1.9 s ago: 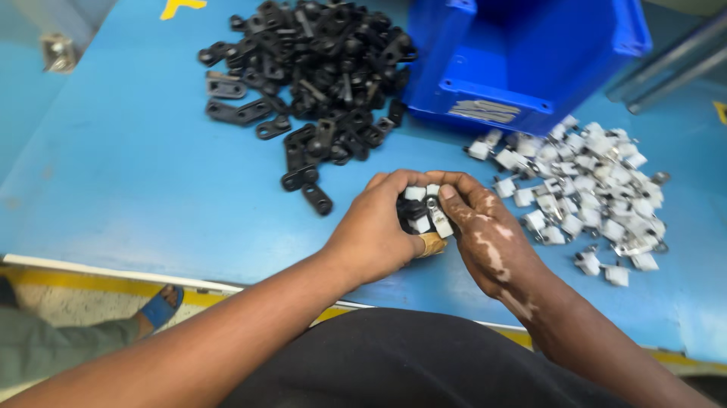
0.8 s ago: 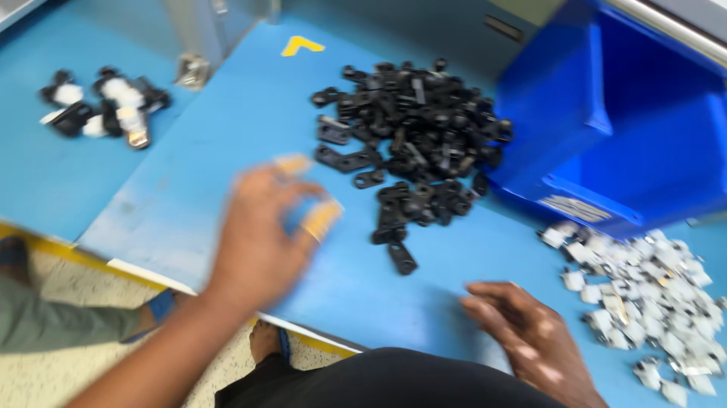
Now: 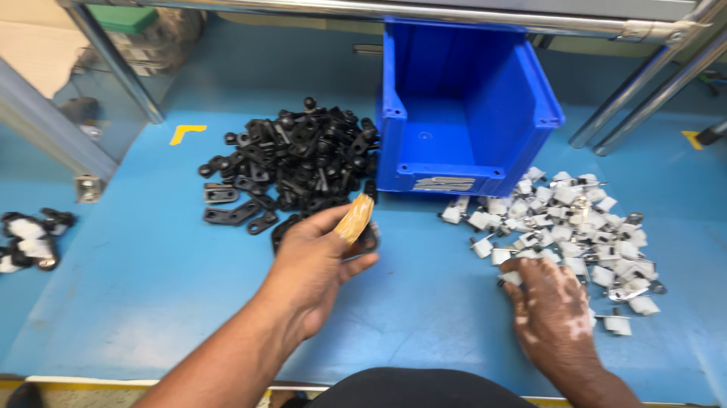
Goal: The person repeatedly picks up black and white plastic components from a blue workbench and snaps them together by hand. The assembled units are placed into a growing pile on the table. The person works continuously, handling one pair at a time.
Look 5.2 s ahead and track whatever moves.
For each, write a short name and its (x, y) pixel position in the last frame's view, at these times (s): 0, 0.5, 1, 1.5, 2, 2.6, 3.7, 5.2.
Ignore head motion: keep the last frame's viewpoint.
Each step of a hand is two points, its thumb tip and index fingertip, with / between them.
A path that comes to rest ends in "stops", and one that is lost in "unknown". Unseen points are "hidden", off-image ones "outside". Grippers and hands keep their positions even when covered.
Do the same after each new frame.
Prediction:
black oblong plastic part: (363, 238) (382, 224) (400, 194) (409, 200) (401, 193) (436, 175) hidden (410, 320)
white block with metal plate: (510, 278) (426, 211) (414, 205) (409, 158) (413, 170) (464, 164) (414, 208) (423, 324)
left hand: (358, 216)/(369, 214) (359, 212)/(383, 193) (371, 201)/(398, 209) (391, 185)/(395, 144) (381, 184)/(391, 155) (398, 174)/(411, 136) (391, 185)/(395, 131) (332, 289)/(326, 272)
right hand: (502, 284)/(503, 272) (421, 232)/(425, 199) (416, 226)/(425, 195) (400, 167)/(402, 143) (402, 193)/(431, 152) (440, 180)/(489, 162) (390, 211)/(423, 184) (474, 242)/(466, 229)

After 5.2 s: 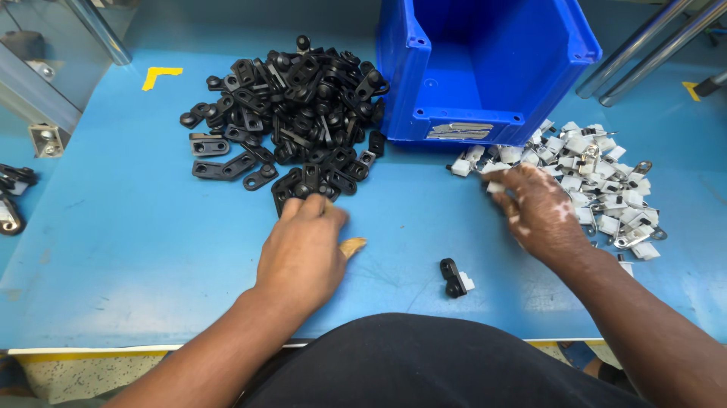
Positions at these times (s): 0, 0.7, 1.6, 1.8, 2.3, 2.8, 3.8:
black oblong plastic part: hidden (386, 224) (449, 144) (473, 152) (509, 61) (500, 127) hidden
white block with metal plate: (496, 185) (445, 201) (486, 156) (494, 125) (558, 63) (569, 73) (631, 63)
left hand: (347, 248)/(339, 230) (372, 211)/(392, 206) (421, 138)/(466, 153) (444, 131)/(463, 147) (479, 122)/(498, 22) (527, 65)/(544, 41) (458, 111)/(482, 69)
right hand: (495, 196)/(484, 183) (444, 213)/(434, 188) (489, 165)/(492, 128) (507, 144)/(507, 116) (547, 95)/(565, 51) (540, 106)/(584, 55) (578, 57)/(562, 49)

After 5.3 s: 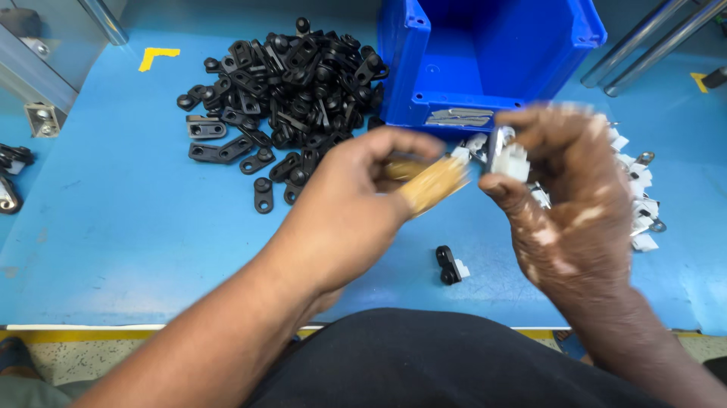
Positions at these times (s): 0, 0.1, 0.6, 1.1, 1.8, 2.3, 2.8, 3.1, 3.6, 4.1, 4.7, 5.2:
black oblong plastic part: (495, 150) (507, 209) (414, 285) stops
white block with metal plate: (511, 163) (493, 206) (419, 279) stops
bunch of black plastic parts: hidden hidden (360, 121) (360, 161) (340, 192) (351, 186) (340, 185) (337, 183) (335, 187) (317, 203) (309, 216) (305, 226)
left hand: (425, 193)/(446, 151) (389, 197)/(382, 177) (389, 176)/(386, 135) (390, 183)/(372, 150) (353, 194)/(342, 154) (327, 164)/(307, 133) (301, 173)/(291, 145) (318, 134)/(295, 121) (303, 160)/(284, 124) (297, 168)/(285, 141) (295, 170)/(289, 161) (336, 163)/(336, 138)
right hand: (488, 195)/(527, 154) (468, 210)/(489, 195) (408, 254)/(404, 219) (453, 188)/(461, 170) (448, 233)/(456, 200) (447, 219)/(458, 193) (462, 221)/(476, 195) (374, 165)/(378, 136) (387, 166)/(400, 136) (339, 180)/(335, 147) (368, 231)/(350, 188) (363, 169)/(360, 132)

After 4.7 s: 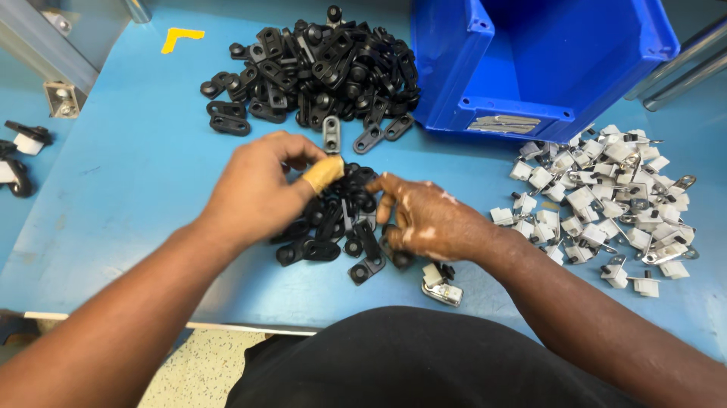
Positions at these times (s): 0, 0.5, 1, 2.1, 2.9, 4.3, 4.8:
bunch of black plastic parts: (336, 221) (331, 231) (319, 230) (327, 212) stops
black oblong plastic part: hidden hidden hidden hidden (403, 226) (606, 176) (647, 203)
white block with metal plate: hidden hidden hidden (500, 304) (549, 249) (662, 125) outside
left hand: (330, 177)/(322, 165) (368, 168)/(368, 141) (313, 168)/(307, 163) (421, 283)/(439, 252) (419, 213)/(426, 202) (635, 167)/(679, 101) outside
right hand: (398, 240)/(379, 194) (394, 175)/(393, 136) (338, 188)/(338, 169) (485, 318)/(472, 282) (536, 261)/(532, 242) (662, 161)/(652, 122) outside

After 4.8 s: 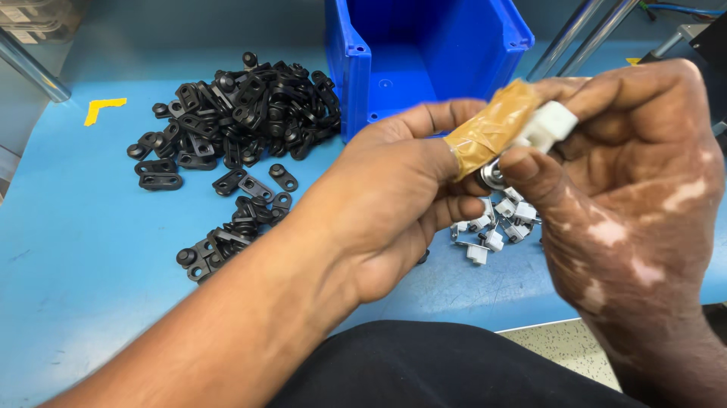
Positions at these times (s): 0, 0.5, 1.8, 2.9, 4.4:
black oblong plastic part: (488, 177) (448, 127) hidden (422, 213) (422, 213)
white block with metal plate: (545, 127) (481, 112) (495, 193) (424, 212) (424, 212)
black oblong plastic part: hidden hidden hidden (321, 243) (383, 151)
left hand: (515, 123)/(531, 95) (380, 136)/(399, 87) (475, 161)/(460, 102) (328, 297)/(322, 279) (348, 173)/(385, 177)
right hand: (509, 153)/(570, 105) (456, 144)/(522, 92) (465, 211)/(504, 154) (451, 216)/(442, 197) (412, 172)/(409, 134)

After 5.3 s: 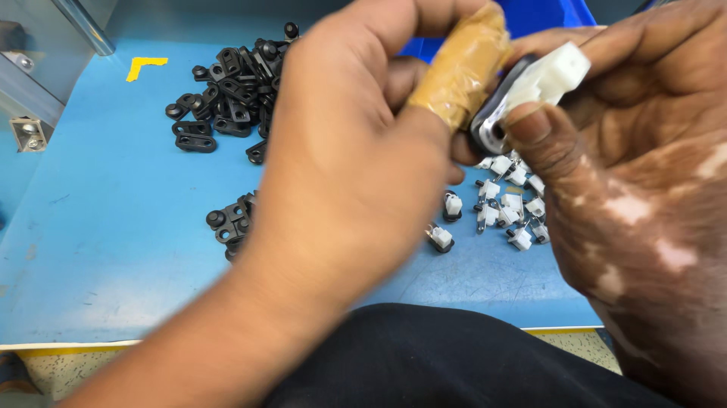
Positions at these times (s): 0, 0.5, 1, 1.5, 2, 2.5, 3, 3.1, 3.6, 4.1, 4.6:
black oblong plastic part: (498, 107) (506, 110) (535, 58) (566, 84) (555, 102) (530, 99) (511, 97) (476, 134) (421, 186) stops
white block with metal plate: (548, 82) (586, 71) (611, 74) (564, 122) (547, 135) (557, 133) (512, 125) (497, 135) (417, 191) stops
black oblong plastic part: hidden hidden hidden hidden hidden hidden hidden hidden hidden (381, 186) (404, 185)
white block with metal plate: hidden hidden hidden hidden hidden hidden hidden hidden hidden (470, 213) (554, 170)
left hand: (482, 82)/(518, 4) (474, 84)/(468, 43) (528, 31)/outside (503, 97)/(531, 38) (491, 123)/(528, 60) (497, 140)/(495, 81) (453, 135)/(454, 62) (445, 117)/(440, 89) (360, 176)/(363, 172) (378, 197)/(379, 167) (390, 163)/(401, 156)
right hand: (525, 122)/(586, 74) (526, 80)/(580, 58) (568, 96)/(582, 80) (524, 160)/(616, 108) (518, 181)/(598, 115) (516, 168)/(584, 113) (489, 144)/(533, 109) (482, 145)/(506, 115) (497, 190)/(494, 176) (468, 231)/(474, 201) (550, 175)/(539, 156)

